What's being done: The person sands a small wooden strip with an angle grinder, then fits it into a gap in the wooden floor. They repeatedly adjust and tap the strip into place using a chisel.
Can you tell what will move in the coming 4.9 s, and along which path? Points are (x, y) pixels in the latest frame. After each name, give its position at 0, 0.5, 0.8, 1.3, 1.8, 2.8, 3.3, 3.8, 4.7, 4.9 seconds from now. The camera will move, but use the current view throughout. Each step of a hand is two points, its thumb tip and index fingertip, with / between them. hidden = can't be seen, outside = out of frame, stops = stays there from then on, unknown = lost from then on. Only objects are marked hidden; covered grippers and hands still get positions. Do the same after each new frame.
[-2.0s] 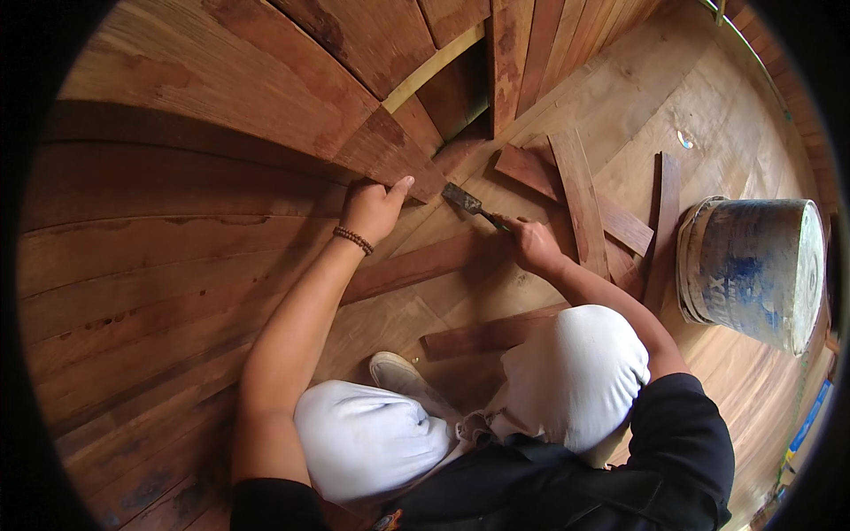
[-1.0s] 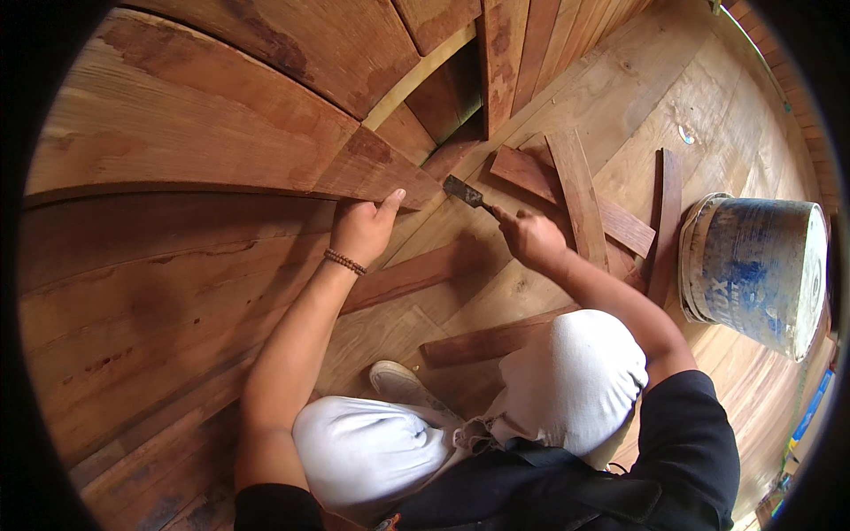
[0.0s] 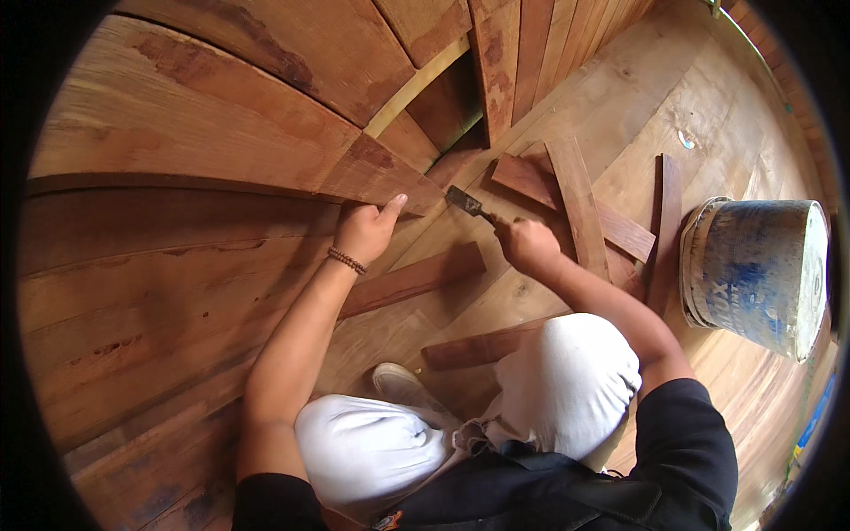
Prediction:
green-handled chisel: (489, 216) (488, 218) (489, 217) (489, 221) (484, 214) (478, 229) (480, 229) (480, 230) (526, 278) (524, 275)
left hand: (402, 197)/(390, 212) (407, 197)/(395, 209) (404, 195)/(396, 208) (403, 198)/(393, 212) (405, 191)/(391, 209) (406, 196)/(392, 212) (404, 196)/(395, 207) (404, 198)/(381, 225) (392, 247)/(388, 247) (395, 262)/(392, 260)
right hand: (504, 234)/(493, 216) (503, 235)/(493, 216) (501, 233)/(492, 219) (511, 248)/(495, 220) (492, 219)/(498, 224) (490, 239)/(488, 230) (499, 250)/(485, 222) (503, 250)/(488, 225) (540, 305)/(542, 284) (540, 298)/(543, 282)

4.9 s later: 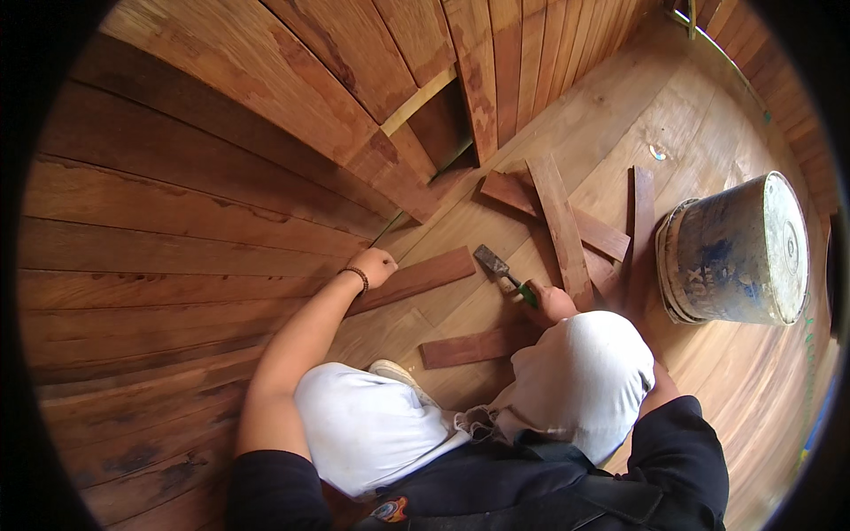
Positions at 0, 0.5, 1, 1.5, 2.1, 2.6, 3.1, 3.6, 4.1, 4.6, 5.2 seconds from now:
green-handled chisel: (511, 279) (511, 281) (521, 300) stops
light brown wooden strip: (560, 228) (560, 228) (556, 216) (517, 215) (439, 166) (425, 142) (505, 154) (500, 266) (367, 335) (379, 328) (379, 328)
reddish-brown wooden strip: (555, 215) (555, 215) (555, 215) (555, 215) (555, 215) (555, 215) (555, 215) (555, 215) (555, 215) (545, 211) (521, 224)
left hand: (395, 266)/(393, 266) (390, 273)/(392, 276) (359, 311)/(356, 291) (436, 223)/(440, 201) (436, 158)/(423, 153) (411, 159)/(405, 164) (417, 199)/(423, 189) (481, 283)/(479, 275) (344, 341)/(345, 331) (383, 277)/(386, 265) (494, 216)/(494, 212)
right hand: (527, 304)/(530, 288) (528, 306)/(529, 290) (561, 267)/(579, 241) (557, 285)/(532, 256) (482, 205)/(484, 162) (421, 171)/(449, 118) (527, 134)/(518, 120) (531, 240)/(523, 234) (603, 292)/(608, 283) (587, 258)/(600, 232) (546, 292)/(558, 249)

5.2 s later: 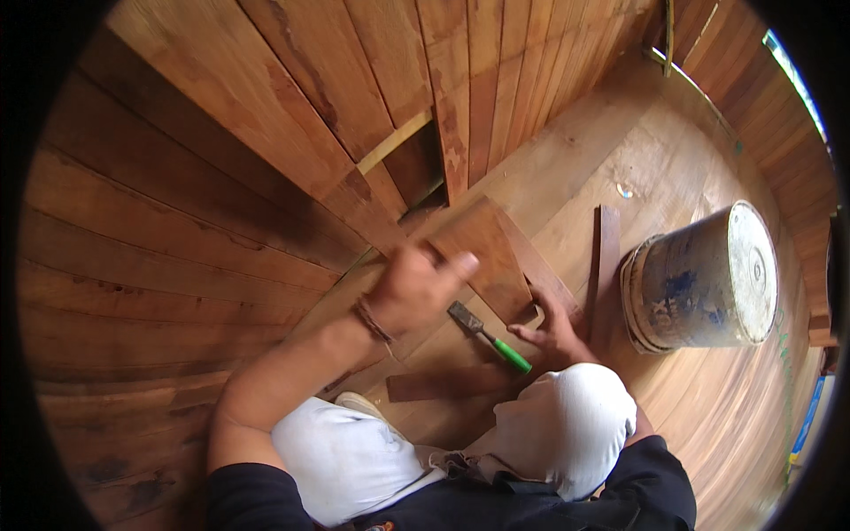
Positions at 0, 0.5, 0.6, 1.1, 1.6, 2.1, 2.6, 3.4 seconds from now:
green-handled chisel: (489, 336) (489, 336) (489, 336) (489, 336) (489, 336) (522, 291) (518, 280) (600, 286)
reddish-brown wooden strip: (489, 263) (493, 288) (484, 291) (519, 273) (547, 277) stops
dark-stained reddish wooden strip: (452, 384) (452, 384) (452, 384) (452, 384) (456, 381) (459, 327) (477, 293) (475, 282)
left hand: (466, 258)/(465, 253) (333, 240)/(350, 238) (340, 250)/(354, 253) (409, 299)/(413, 293) (389, 402)/(394, 370) (422, 328)/(409, 286) (446, 270)/(440, 261) (365, 271)/(372, 269)
right hand: (513, 329)/(525, 287) (621, 344)/(577, 307) (606, 342)/(567, 301) (603, 291)/(598, 285) (520, 357)/(529, 332) (523, 329)/(519, 320) (518, 316)/(515, 306) (571, 306)/(577, 302)

